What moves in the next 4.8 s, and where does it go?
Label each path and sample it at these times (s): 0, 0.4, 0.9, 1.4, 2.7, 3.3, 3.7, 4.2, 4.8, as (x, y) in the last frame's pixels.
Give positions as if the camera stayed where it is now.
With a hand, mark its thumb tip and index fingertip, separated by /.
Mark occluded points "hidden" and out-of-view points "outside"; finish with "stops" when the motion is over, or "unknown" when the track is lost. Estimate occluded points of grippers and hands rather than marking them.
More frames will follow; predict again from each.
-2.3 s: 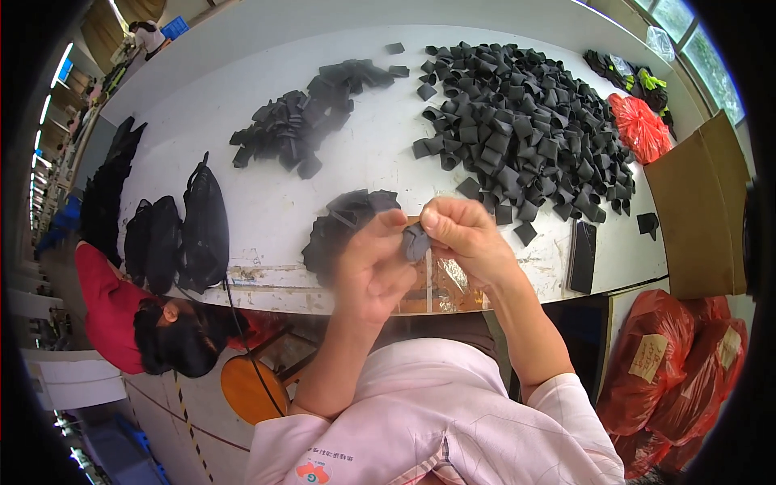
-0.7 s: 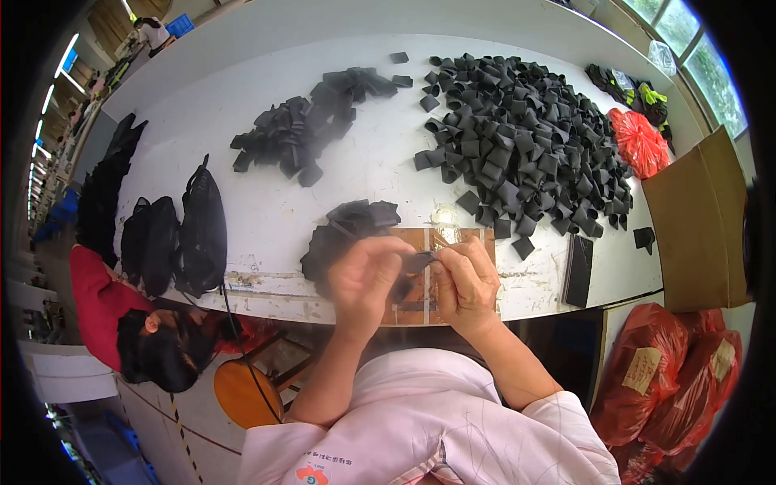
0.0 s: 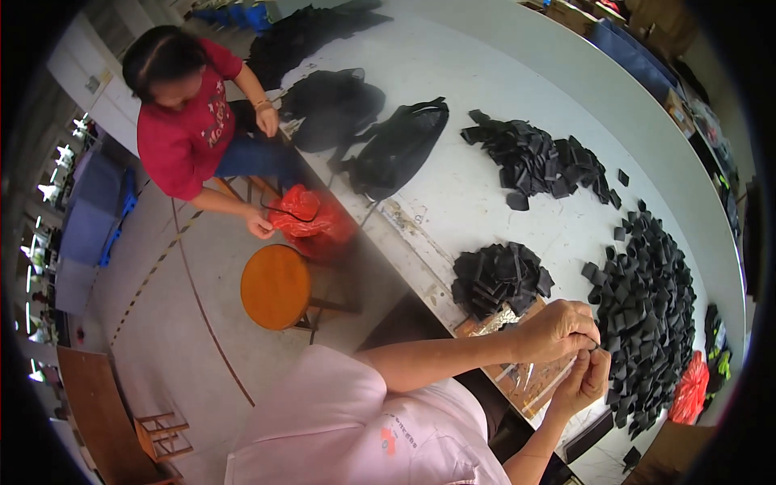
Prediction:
black fabric loop: (595, 347) (581, 338) hidden hidden hidden hidden hidden hidden hidden
black fabric loop: hidden hidden hidden hidden (546, 366) (537, 360) (544, 353) (569, 352) (581, 340)
left hand: (587, 343)/(594, 337) (574, 337)/(574, 333) (540, 283)/(537, 271) (538, 279)/(539, 277) (538, 360)/(540, 357) (537, 357)/(533, 355) (534, 349)/(543, 338) (560, 337)/(575, 324) (576, 333)/(590, 321)
right hand: (586, 348)/(584, 357) (585, 347)/(584, 358) (606, 371)/(595, 364) (561, 372)/(548, 377) (558, 358)/(552, 357) (535, 364)/(546, 359) (547, 357)/(549, 355) (588, 347)/(574, 359) (571, 351)/(587, 342)

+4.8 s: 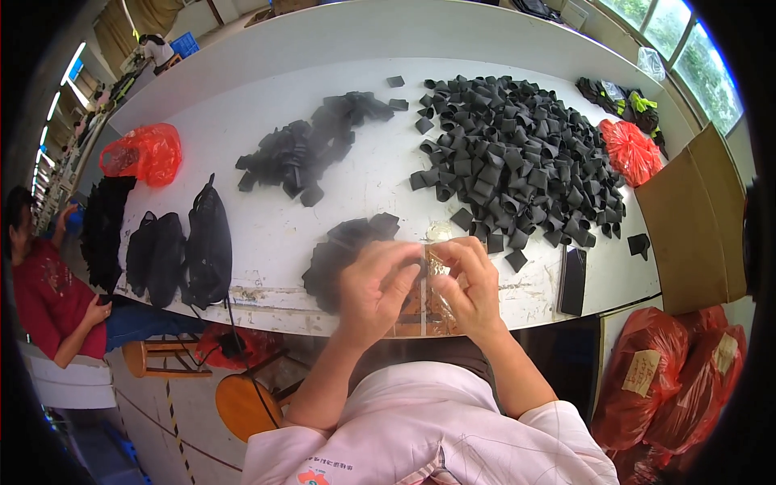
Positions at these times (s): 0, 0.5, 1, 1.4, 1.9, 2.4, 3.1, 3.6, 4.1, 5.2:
black fabric loop: (423, 259) (431, 262) (397, 264) (411, 263) (408, 266) (435, 266) (431, 295) hidden hidden hidden
left hand: (407, 263)/(408, 242) (417, 264)/(419, 258) (371, 258)/(373, 259) (408, 267)/(407, 246) (406, 269)/(405, 274) (422, 288)/(414, 271) (425, 308)/(419, 309) (389, 228)/(373, 220) (392, 240)/(387, 235) (379, 301)/(378, 297)
right hand: (428, 274)/(437, 252) (422, 281)/(430, 249) (416, 276)/(422, 263) (418, 280)/(425, 270) (418, 277)/(423, 268) (446, 278)/(431, 288) (448, 303)/(444, 290) (516, 228)/(516, 220) (482, 302)/(481, 299) (463, 320)/(462, 317)

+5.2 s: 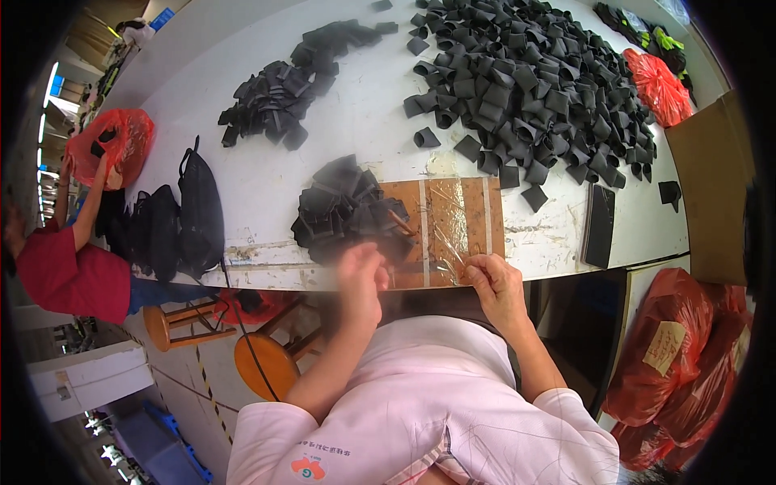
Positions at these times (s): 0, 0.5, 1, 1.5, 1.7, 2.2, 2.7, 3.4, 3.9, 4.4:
black fabric loop: hidden hidden (421, 281) (439, 277) (444, 270) (431, 279) (428, 281) (414, 272) (405, 259) (408, 257)
left hand: (376, 249)/(375, 243) (389, 216)/(386, 205) (415, 287)/(436, 279) (416, 277)/(423, 255) (418, 280)/(426, 265) (419, 274)/(421, 272) (417, 279)/(419, 274) (416, 277)/(410, 276) (400, 265)/(399, 260) (395, 270)/(389, 251)
right hand: (472, 269)/(471, 265) (466, 274)/(467, 270) (425, 260)/(417, 271) (453, 239)/(446, 251) (453, 233)/(446, 245) (430, 247)/(427, 258) (425, 247)/(423, 259) (409, 281)/(417, 266) (411, 271)/(414, 257) (417, 255)/(414, 250)

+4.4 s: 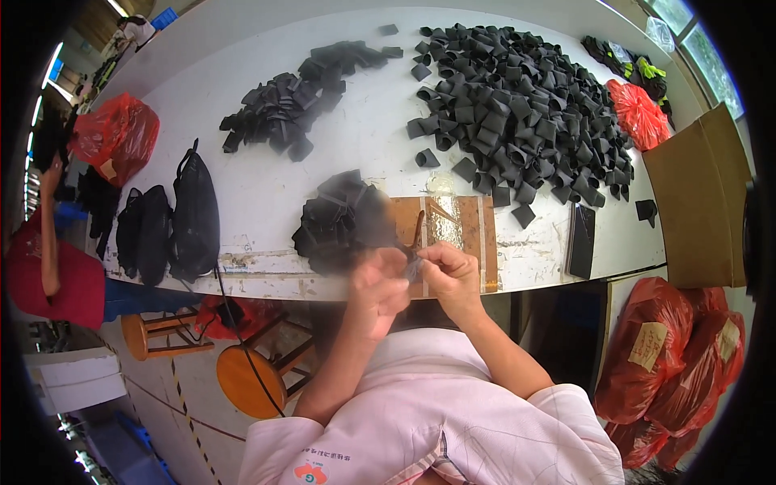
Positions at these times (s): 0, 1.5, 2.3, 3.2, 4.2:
black fabric loop: (413, 266) (429, 217) (397, 229) hidden hidden
left hand: (402, 277)/(397, 259) (416, 222)/(425, 208) (377, 218)/(384, 212) (415, 262)/(407, 254) (407, 268)/(409, 272)
right hand: (421, 264)/(419, 259) (423, 232)/(429, 217) (416, 230)/(425, 227) (475, 158)/(467, 162) (428, 281)/(441, 283)

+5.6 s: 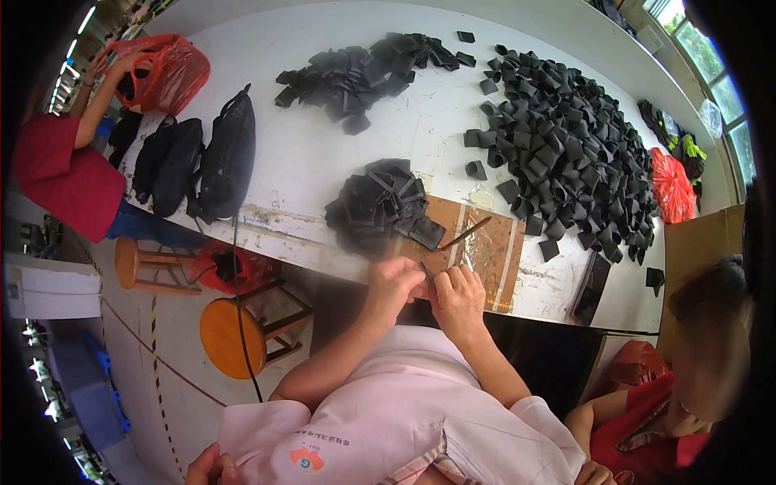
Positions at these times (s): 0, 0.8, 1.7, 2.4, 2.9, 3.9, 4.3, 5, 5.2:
black fabric loop: (428, 276) (435, 280) (423, 283) (445, 288) (461, 232) (451, 232) (449, 229) stops
left hand: (421, 272)/(423, 276) (423, 274)/(423, 274) (415, 278)/(416, 265) (425, 285)/(425, 270) (440, 221)/(447, 210) (450, 201)/(454, 211) (445, 197)/(448, 207) stops
right hand: (435, 288)/(441, 289) (421, 297)/(437, 274) (432, 280)/(429, 279) (457, 273)/(452, 291) (480, 211)/(474, 240) (465, 208)/(449, 229) (463, 209)/(450, 230) unknown

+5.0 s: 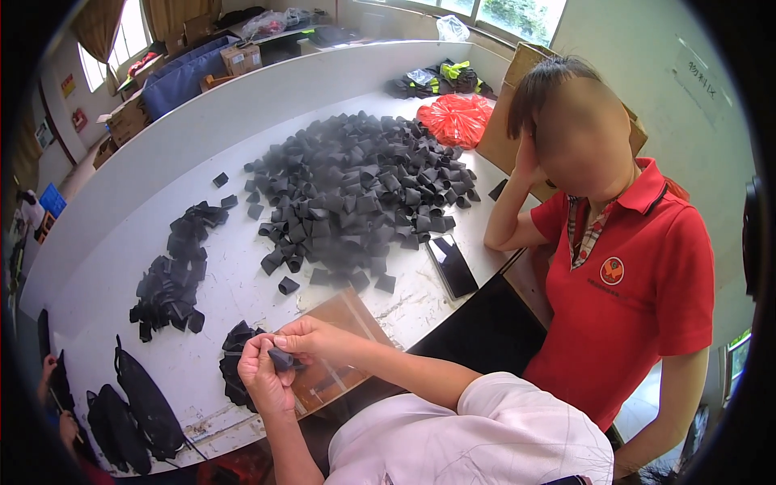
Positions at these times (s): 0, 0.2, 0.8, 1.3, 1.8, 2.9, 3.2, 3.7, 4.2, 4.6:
left hand: (262, 339)/(269, 342) (263, 338)/(270, 341) (264, 347)/(263, 338) (276, 351)/(273, 345) (253, 361)/(254, 357) (266, 353)/(263, 354) (265, 347)/(263, 348) (267, 350)/(264, 352) stops

